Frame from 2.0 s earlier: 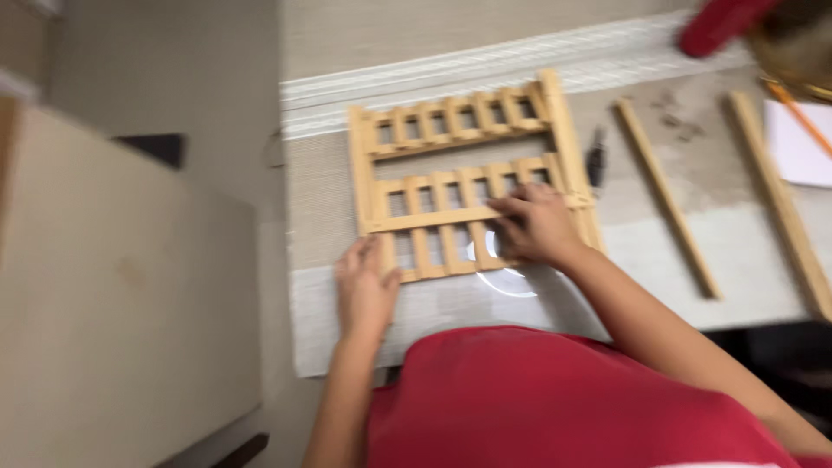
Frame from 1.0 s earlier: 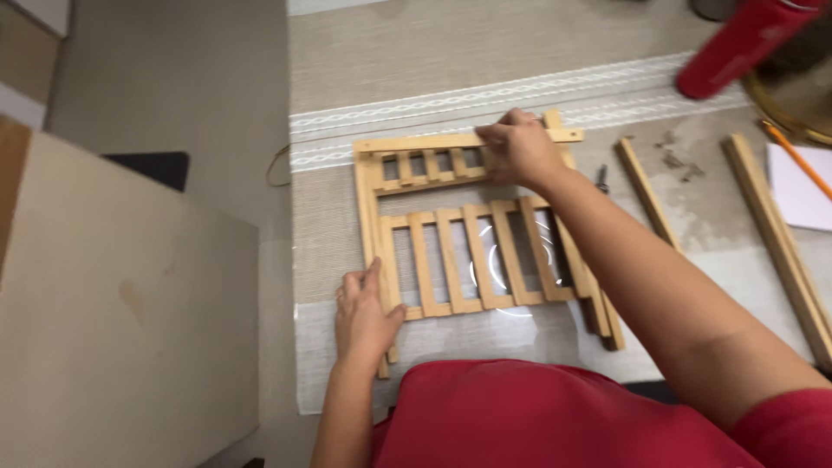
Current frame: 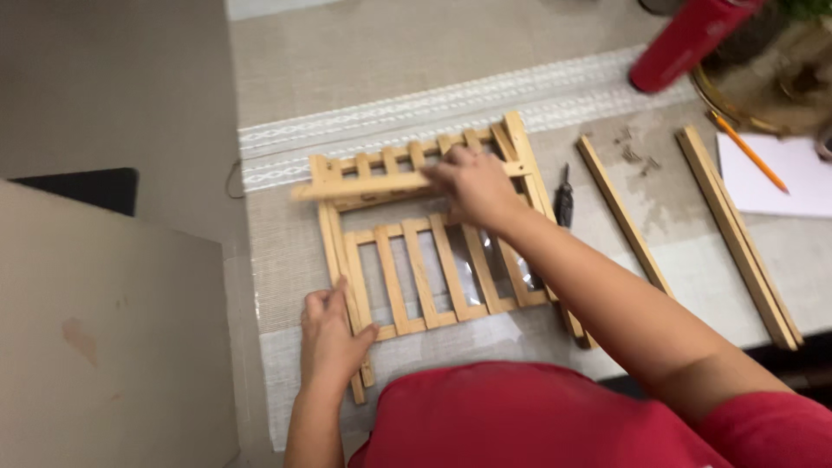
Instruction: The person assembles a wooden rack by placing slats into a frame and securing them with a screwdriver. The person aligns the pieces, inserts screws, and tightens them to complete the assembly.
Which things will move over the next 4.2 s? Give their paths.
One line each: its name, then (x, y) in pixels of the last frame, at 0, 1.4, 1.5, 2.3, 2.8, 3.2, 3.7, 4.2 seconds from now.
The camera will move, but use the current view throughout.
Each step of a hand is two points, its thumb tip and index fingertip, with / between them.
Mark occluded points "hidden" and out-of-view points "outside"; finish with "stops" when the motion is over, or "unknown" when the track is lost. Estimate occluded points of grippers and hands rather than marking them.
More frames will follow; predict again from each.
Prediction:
flat wooden slat with end holes: (410, 181) (714, 181) (717, 148) (462, 263) (445, 239) (714, 150) (628, 158) (450, 257)
flat wooden slat with end holes: (736, 239) (703, 190) (705, 163) (476, 266) (462, 247) (714, 202) (703, 222) (703, 222)
left hand: (373, 331)/(338, 281) (368, 304)/(354, 280) (360, 304)/(349, 281) (358, 289)/(348, 273) (343, 285)/(332, 266) (348, 292)/(339, 278) (361, 288)/(348, 266) (352, 289)/(320, 257)
right hand: (443, 195)/(423, 174) (726, 248)/(761, 227) (723, 243)/(756, 223) (479, 281)/(470, 253) (473, 260)/(463, 238) (693, 218)/(708, 203) (619, 211)/(651, 184) (459, 266)/(445, 244)

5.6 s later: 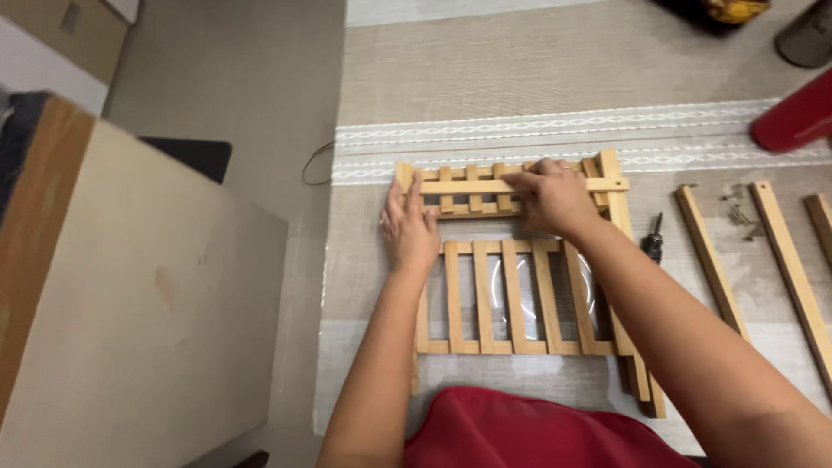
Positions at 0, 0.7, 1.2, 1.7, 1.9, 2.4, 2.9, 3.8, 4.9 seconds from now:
flat wooden slat with end holes: (510, 186) (518, 187) (516, 189) (521, 201) (517, 200) (512, 193) (505, 190) (519, 195) (511, 199)
black-handled screwdriver: (653, 243) (653, 243) (653, 243) (653, 243) (653, 243) (653, 243) (653, 243) (653, 243) (657, 182)
small metal screw: hidden hidden hidden (659, 215) (623, 199) (612, 191) (605, 186) (615, 197) (610, 196)
left hand: (434, 211)/(414, 172) (551, 231)/(548, 175) (539, 233)/(543, 162) (573, 214)/(573, 193) (571, 213)/(573, 193) (568, 203)/(572, 189) (562, 196)/(568, 184) (618, 204)/(619, 193) (616, 205)/(612, 192)
right hand: (520, 207)/(504, 178) (751, 245)/(751, 234) (744, 240)/(752, 233) (670, 219)/(660, 219) (635, 202)/(625, 205) (614, 192)/(616, 195) (608, 185)/(609, 191) (666, 265)/(657, 257) (655, 185)/(670, 160)

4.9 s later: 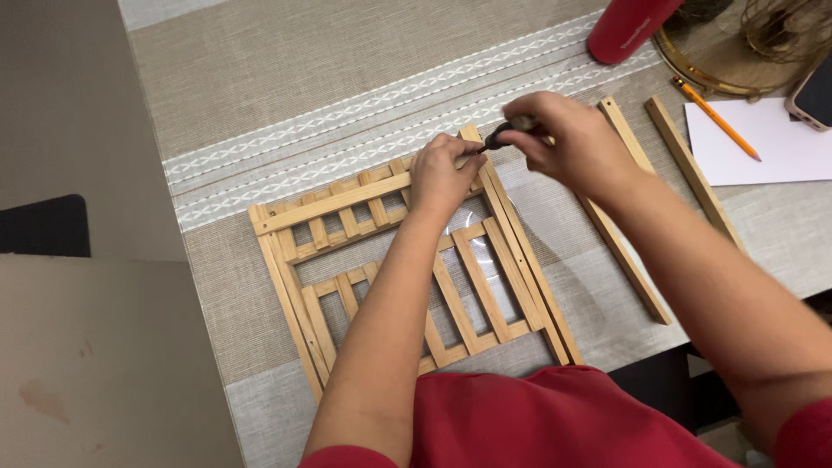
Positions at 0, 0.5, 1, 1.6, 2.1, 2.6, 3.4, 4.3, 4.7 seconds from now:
flat wooden slat with end holes: (370, 191) (370, 191) (374, 193) (378, 218) (369, 205) (362, 212) stops
black-handled screwdriver: (503, 135) (487, 139) (486, 124) (491, 134) (486, 130) (485, 125) (481, 122) (484, 120) (491, 116)
left hand: (485, 160)/(478, 147) (485, 156)/(473, 149) (493, 164)/(471, 135) (463, 173)/(460, 153) (459, 171)/(458, 150) (500, 140)/(491, 115) (493, 139)/(493, 121) (498, 141)/(496, 118) (502, 142)/(500, 117)
right hand: (502, 138)/(509, 109) (473, 105)/(523, 112) (472, 120)/(508, 108) (503, 135)/(494, 128) (475, 127)/(537, 125) (510, 128)/(481, 113) (499, 131)/(492, 111) (491, 136)/(494, 113) (481, 142)/(493, 108)

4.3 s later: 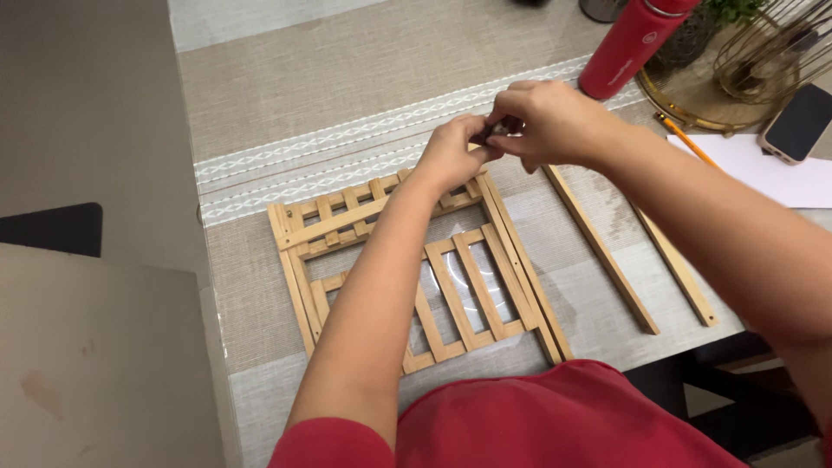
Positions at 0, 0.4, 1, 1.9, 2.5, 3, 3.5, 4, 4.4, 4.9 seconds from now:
flat wooden slat with end holes: (377, 207) (377, 207) (377, 207) (377, 207) (383, 202) (374, 203) (372, 202) (372, 200) (366, 197) (363, 197)
black-handled screwdriver: (489, 131) (496, 129) (490, 127) (495, 129) (493, 145) (489, 157) (487, 158) (495, 155) (514, 148) (496, 156)
left hand: (500, 152)/(500, 133) (504, 153)/(503, 132) (495, 146)/(500, 128) (480, 154)/(500, 131) (466, 178)/(467, 157) (463, 177)/(468, 163) (461, 182)/(470, 166) (468, 178)/(475, 163) (468, 174)/(478, 159) (472, 170)/(482, 162)
right hand: (495, 142)/(498, 123) (486, 147)/(498, 118) (498, 132)/(490, 109) (495, 139)/(513, 140) (501, 149)/(517, 124) (514, 154)/(508, 135) (521, 151)/(495, 144) (524, 171)/(518, 133) (522, 160)/(538, 142) (522, 151)/(511, 137)

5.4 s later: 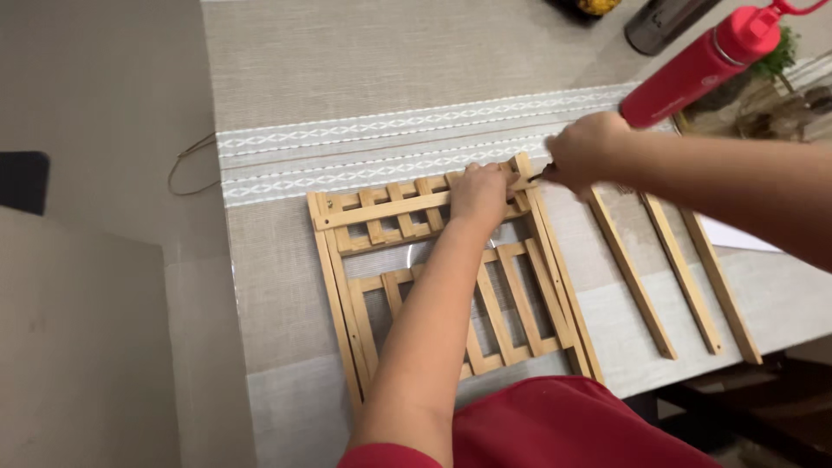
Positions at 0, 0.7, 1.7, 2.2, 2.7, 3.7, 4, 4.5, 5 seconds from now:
flat wooden slat with end holes: (424, 203) (427, 203) (425, 204) (427, 198) (453, 198) (448, 193) (448, 193) (448, 193) (440, 186)
black-handled screwdriver: (547, 172) (549, 168) (547, 169) (537, 169) (711, 135) (589, 228) (517, 226) (457, 232) (418, 193)
small metal screw: hidden hidden hidden hidden (630, 156) (541, 174) (400, 205) (337, 214) (328, 202)
left hand: (506, 188)/(516, 174) (509, 193)/(520, 174) (514, 188)/(519, 176) (507, 186)/(515, 172) (565, 183)/(560, 144) (536, 176)/(528, 168) (398, 210)/(393, 199) (338, 220)/(333, 207) (327, 207)/(327, 195)
right hand: (572, 190)/(577, 155) (574, 191)/(575, 139) (558, 180)/(574, 150) (559, 189)/(554, 167) (688, 142)/(694, 150) (577, 240)/(580, 238) (505, 241)/(509, 233) (449, 245)/(449, 230) (417, 208)/(420, 184)

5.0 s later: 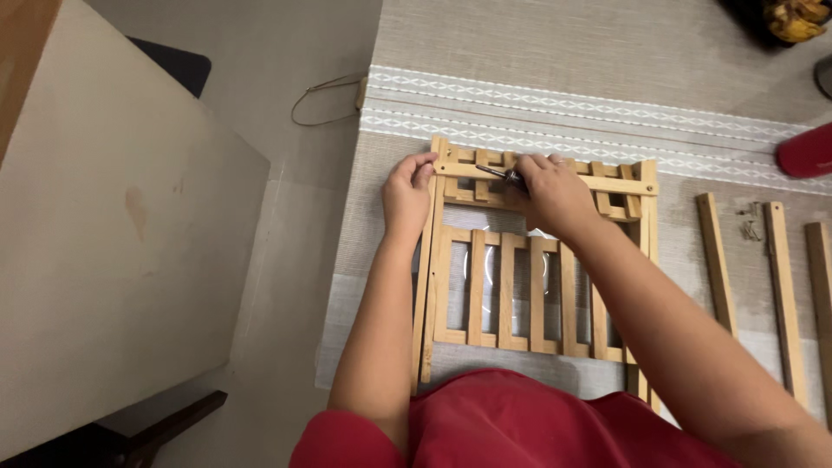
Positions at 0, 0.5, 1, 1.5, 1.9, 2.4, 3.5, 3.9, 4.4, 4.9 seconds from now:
flat wooden slat with end holes: (543, 178) (539, 175) (535, 174) (536, 184) (545, 180) (521, 175) (485, 170) (508, 171) (534, 170) (534, 170)
black-handled screwdriver: (516, 179) (508, 174) (511, 172) (505, 172) (510, 170) (481, 154) (444, 153) (446, 150) (448, 141) (457, 143)
left hand: (430, 167)/(433, 156) (429, 163)/(433, 151) (435, 168)/(450, 157) (436, 165)/(443, 162) (442, 167)/(443, 155) (440, 169)/(441, 160) (441, 163)/(439, 152) (443, 165)/(439, 152) (454, 159)/(440, 141) (449, 151)/(464, 133)
right hand: (510, 193)/(521, 171) (512, 196)/(515, 170) (508, 188)/(519, 176) (509, 194)/(512, 171) (514, 195)/(516, 172) (484, 166)/(488, 144) (447, 162)/(458, 123) (454, 155)/(487, 146) (430, 130)/(463, 119) (440, 131)/(476, 117)

